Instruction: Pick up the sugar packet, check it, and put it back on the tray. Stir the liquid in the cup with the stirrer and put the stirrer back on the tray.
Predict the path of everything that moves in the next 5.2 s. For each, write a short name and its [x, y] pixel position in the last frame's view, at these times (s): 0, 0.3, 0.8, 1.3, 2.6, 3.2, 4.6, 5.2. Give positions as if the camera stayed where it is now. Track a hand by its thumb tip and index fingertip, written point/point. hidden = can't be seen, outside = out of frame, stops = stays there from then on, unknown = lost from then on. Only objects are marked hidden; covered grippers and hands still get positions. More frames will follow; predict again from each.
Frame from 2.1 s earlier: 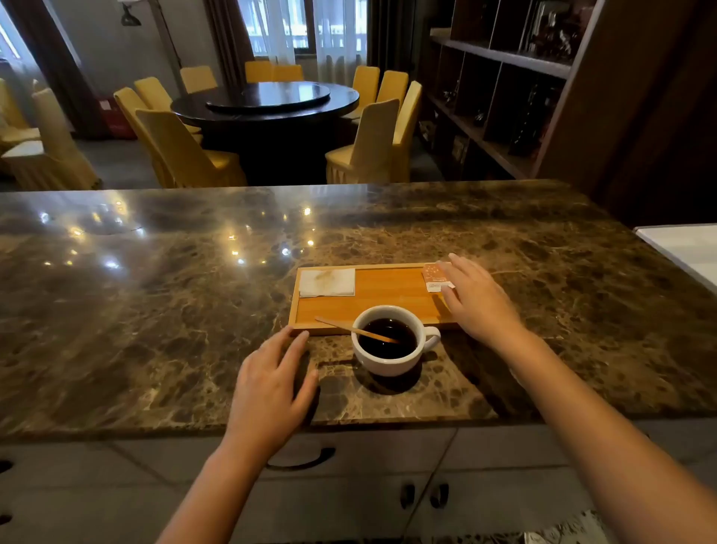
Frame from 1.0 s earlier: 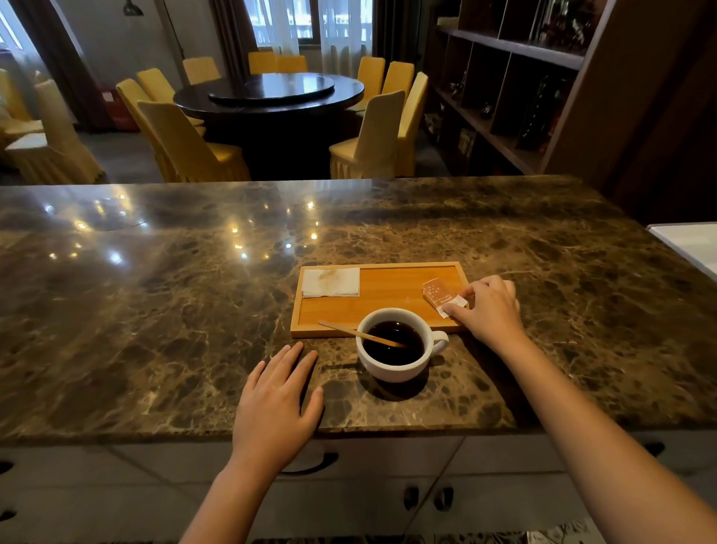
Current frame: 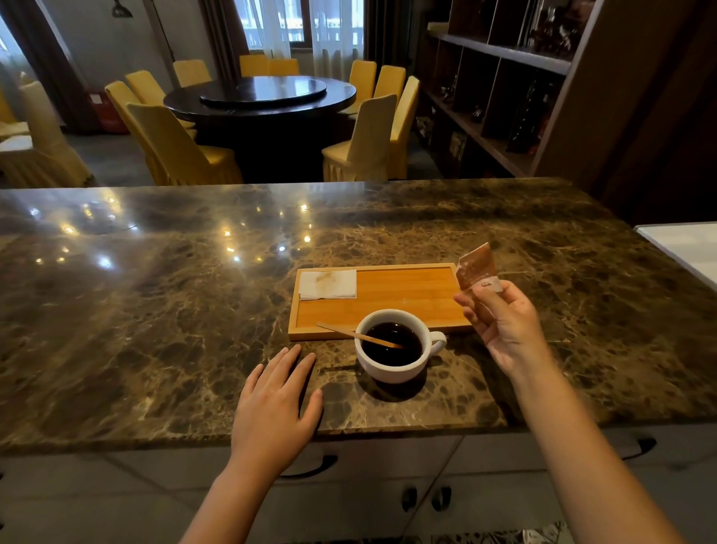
orange and white sugar packet: [478, 269] [456, 271] [412, 293] [408, 301] [447, 279] [436, 289] [441, 283] [441, 283]
wooden stirrer: [360, 335] [360, 335] [360, 335] [360, 335] [360, 335] [360, 335] [322, 326] [427, 297]
right hand: [473, 285]/[476, 278] [459, 288]/[461, 277] [436, 295]/[429, 295] [429, 295]/[420, 292] [457, 289]/[458, 288] [445, 303]/[435, 285] [324, 332]/[320, 320] [427, 275]/[415, 279]

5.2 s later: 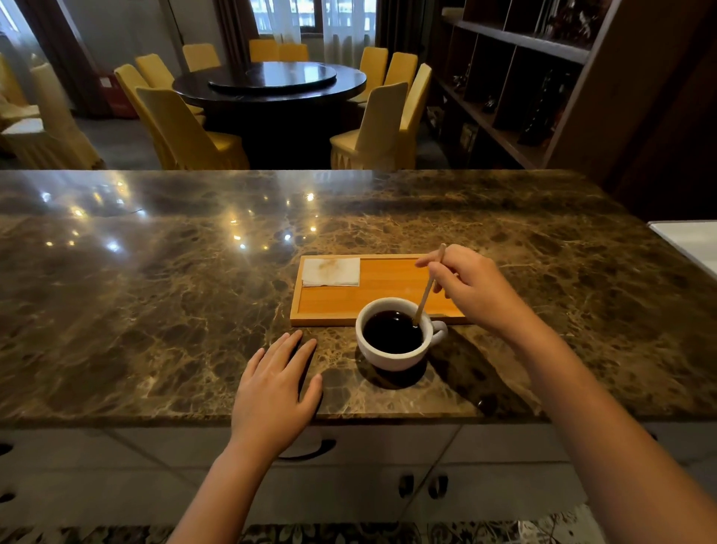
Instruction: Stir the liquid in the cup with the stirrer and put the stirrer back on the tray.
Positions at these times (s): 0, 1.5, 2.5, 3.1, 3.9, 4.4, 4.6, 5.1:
wooden stirrer: [429, 286] [414, 327] [418, 316] [402, 323] [433, 312] [470, 278] [444, 246] [326, 279]
right hand: [429, 263]/[417, 267] [431, 311]/[417, 315] [429, 310]/[418, 312] [420, 315]/[404, 312] [466, 295]/[449, 298] [503, 246]/[483, 250] [469, 218]/[452, 215] [332, 274]/[321, 268]

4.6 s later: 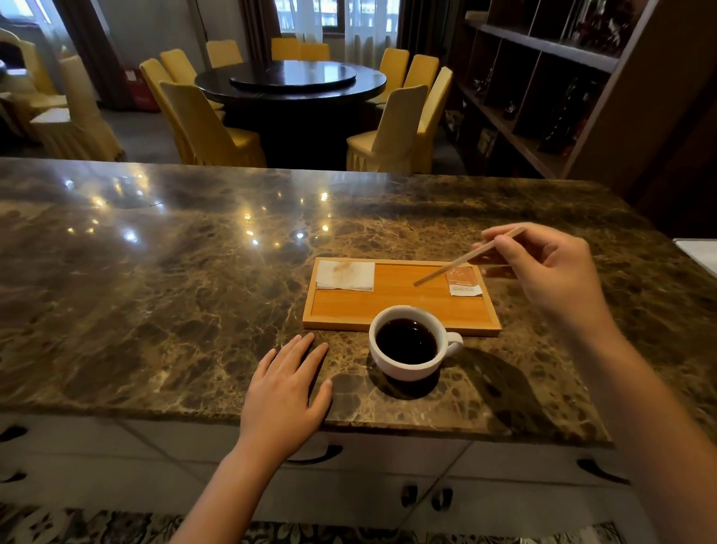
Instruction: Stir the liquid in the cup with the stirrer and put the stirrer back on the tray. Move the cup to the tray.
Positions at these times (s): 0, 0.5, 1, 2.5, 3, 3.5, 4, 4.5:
wooden stirrer: [466, 258] [341, 284] [335, 315] [340, 299] stops
white coffee cup: [408, 343] [408, 343] [408, 343] [405, 346] [418, 317] [423, 270] [417, 270] [417, 270]
right hand: [494, 231]/[477, 227] [348, 279]/[338, 272] [333, 315]/[324, 304] [445, 346]/[441, 362] [465, 306]/[455, 323] [463, 263]/[455, 278] [455, 264]/[445, 278] [454, 262]/[445, 274]

